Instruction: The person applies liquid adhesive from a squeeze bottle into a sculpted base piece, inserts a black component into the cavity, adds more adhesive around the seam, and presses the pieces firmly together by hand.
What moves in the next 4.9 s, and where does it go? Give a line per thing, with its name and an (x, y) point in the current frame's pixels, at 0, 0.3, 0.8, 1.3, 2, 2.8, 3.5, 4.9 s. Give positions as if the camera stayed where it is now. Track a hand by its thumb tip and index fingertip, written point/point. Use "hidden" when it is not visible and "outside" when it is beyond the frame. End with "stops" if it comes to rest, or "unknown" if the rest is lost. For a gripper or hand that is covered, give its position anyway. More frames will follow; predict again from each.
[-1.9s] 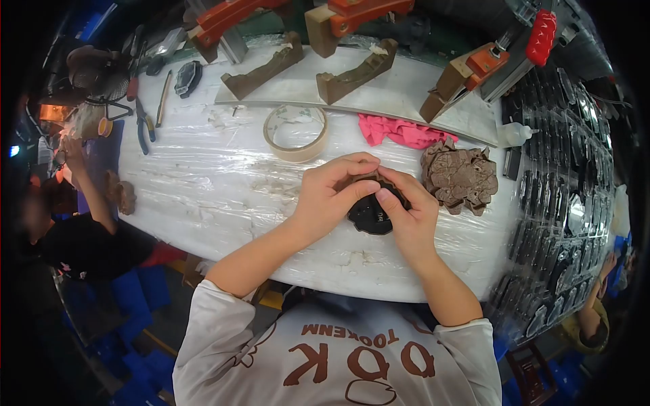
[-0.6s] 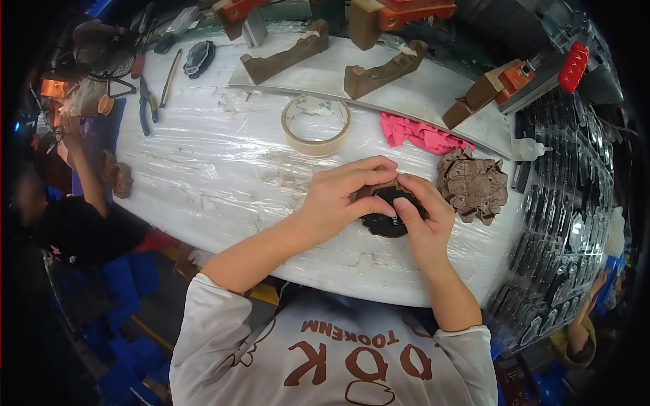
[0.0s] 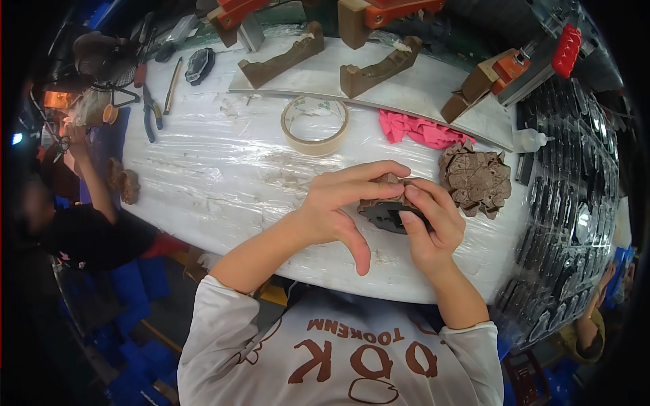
brown sculpted shell with black insert: (393, 206) (408, 202) (407, 196) (396, 201) (434, 197) (433, 198) (436, 203) (427, 207)
pink cloth: (419, 129) (419, 129) (419, 129) (419, 129) (435, 132) (405, 133) (386, 108) (391, 125)
left hand: (362, 273)/(396, 186) (340, 210)/(349, 157) (357, 149)/(364, 130) (390, 192)/(394, 160) (397, 138)/(413, 120) (376, 155)/(377, 148) (353, 145)/(373, 124) (415, 192)/(426, 167)
right hand: (401, 213)/(407, 190) (418, 203)/(425, 177) (424, 185)/(421, 164) (407, 193)/(411, 171) (455, 189)/(455, 164) (454, 190)/(456, 165) (454, 191)/(454, 170) (429, 203)/(439, 167)

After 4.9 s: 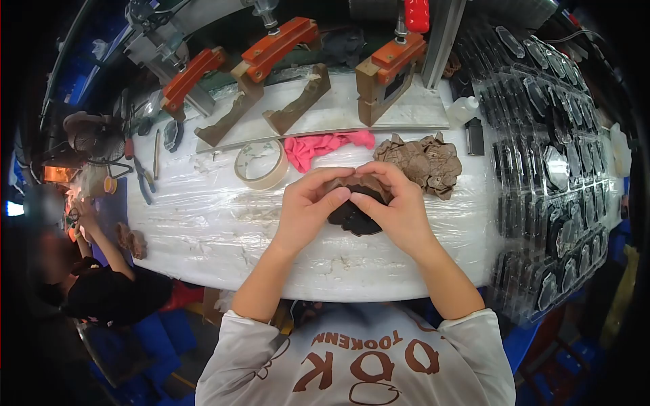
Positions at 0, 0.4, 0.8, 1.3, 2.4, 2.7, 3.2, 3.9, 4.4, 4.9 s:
brown sculpted shell with black insert: (359, 206) (350, 206) (343, 203) (347, 207) (340, 204) (339, 204) (338, 215) (340, 226) (347, 233) (345, 232)
translucent glue squeeze bottle: (463, 111) (463, 111) (463, 111) (463, 111) (463, 111) (463, 111) (469, 109) (439, 163) (415, 210) (406, 207)
left hand: (344, 195)/(349, 172) (336, 195)/(328, 179) (342, 199)/(342, 174) (344, 195)/(348, 179) (340, 197)/(343, 176) (339, 195)/(342, 174) (334, 203)/(341, 188) (341, 218)/(345, 197) (349, 231)/(351, 207) (348, 230)/(351, 205)
right hand: (357, 202)/(359, 168) (356, 200)/(360, 169) (353, 203)/(348, 180) (354, 199)/(343, 191) (346, 197)/(340, 183) (355, 199)/(346, 181) (459, 111)/(473, 95) (446, 177)/(455, 138) (451, 221)/(432, 178) (434, 211)/(423, 174)

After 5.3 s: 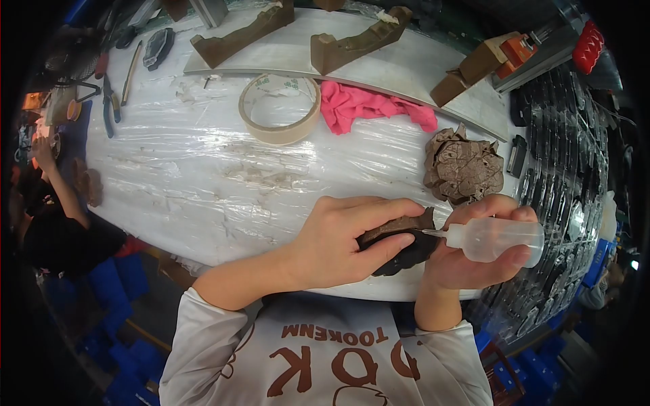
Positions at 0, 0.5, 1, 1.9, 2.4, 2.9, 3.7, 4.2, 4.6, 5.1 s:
brown sculpted shell with black insert: (399, 242) (398, 242) (400, 242) (404, 239) (411, 233) (407, 234) (408, 235) (405, 242) stops
translucent glue squeeze bottle: (496, 241) (492, 241) (497, 249) (523, 255) (519, 257) (515, 252) (515, 251) (512, 242) (508, 237) (506, 237)
right hand: (528, 255)/(520, 206) (522, 255)/(514, 203) (520, 267)/(520, 217) (538, 290)/(546, 234) (542, 275)/(536, 225) (528, 271)/(534, 220) (527, 267)/(532, 223) (540, 252)/(527, 209) (535, 246)/(529, 205) (536, 247)/(528, 202)

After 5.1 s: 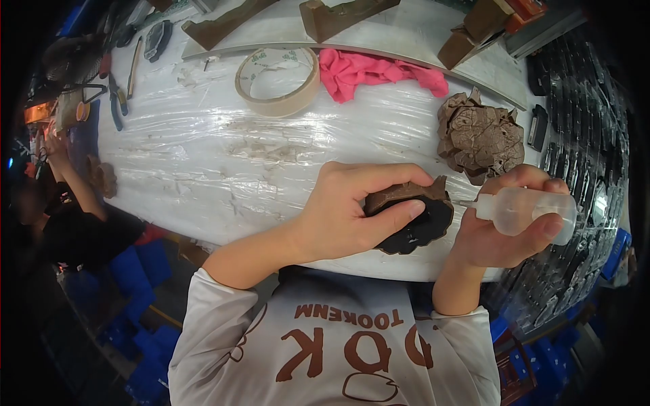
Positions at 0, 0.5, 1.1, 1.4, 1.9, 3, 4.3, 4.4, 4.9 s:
translucent glue squeeze bottle: (527, 213) (528, 212) (530, 211) (530, 210) (529, 208) (526, 208) (565, 123) (550, 106) (544, 104)
right hand: (560, 228)/(552, 175) (560, 230)/(552, 175) (565, 234)/(555, 182) (564, 232)/(551, 178) (565, 218)/(551, 170) (559, 212)/(547, 166) (560, 122)/(575, 125) (540, 108)/(559, 106) (426, 206)/(431, 167)

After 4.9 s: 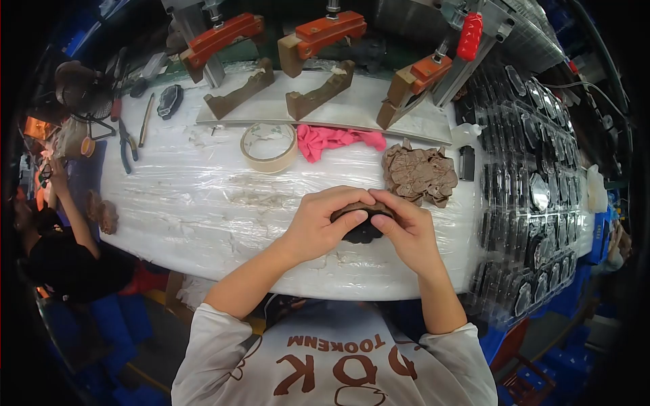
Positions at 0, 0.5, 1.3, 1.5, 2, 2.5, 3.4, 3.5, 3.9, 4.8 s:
brown sculpted shell with black insert: (363, 221) (361, 212) (357, 209) (361, 212) (358, 207) (361, 211) (361, 210) (361, 209) (363, 207) (360, 212)
left hand: (364, 215)/(369, 200) (360, 200)/(365, 191) (358, 205)/(361, 192) (360, 209)/(362, 196) (359, 203)/(361, 190) stops
right hand: (375, 220)/(374, 194) (369, 202)/(368, 187) (367, 206)/(368, 189) (370, 209)/(371, 194) (370, 207)/(372, 194) (371, 205)/(377, 185) (370, 202)/(373, 188) (369, 202)/(374, 187) (370, 208)/(374, 184) (369, 201)/(368, 186)

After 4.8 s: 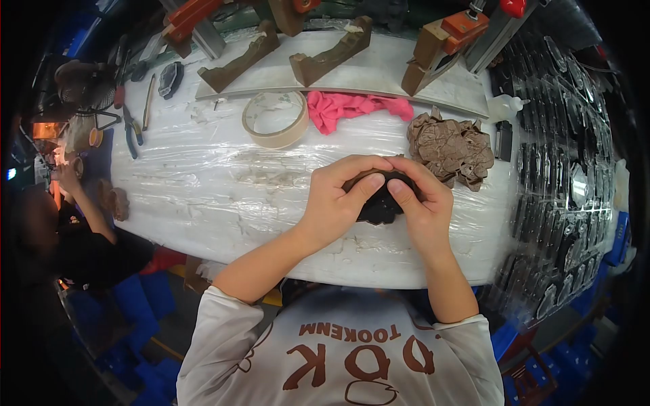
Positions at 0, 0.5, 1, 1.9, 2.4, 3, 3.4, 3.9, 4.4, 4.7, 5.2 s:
brown sculpted shell with black insert: (381, 195) (382, 196) (385, 189) (385, 193) (384, 188) (379, 188) (380, 195) (374, 217) (373, 220) (377, 220) (379, 219)
left hand: (378, 180)/(384, 168) (382, 182)/(386, 166) (381, 186)/(386, 164) (382, 192)/(388, 168) (374, 193)/(382, 160) (372, 191)/(382, 159) (357, 164)/(374, 152) (371, 164)/(378, 192) (367, 166)/(375, 192) (371, 166)/(378, 189) (370, 166)/(381, 198)
right hand: (392, 183)/(391, 164) (392, 185)/(394, 168) (394, 190)/(394, 174) (391, 196)/(394, 182) (384, 195)/(385, 171) (381, 197)/(385, 167) (381, 194)/(399, 155) (392, 182)/(391, 184) (390, 175)/(381, 186) (393, 175)/(384, 186) (398, 184)/(395, 186)

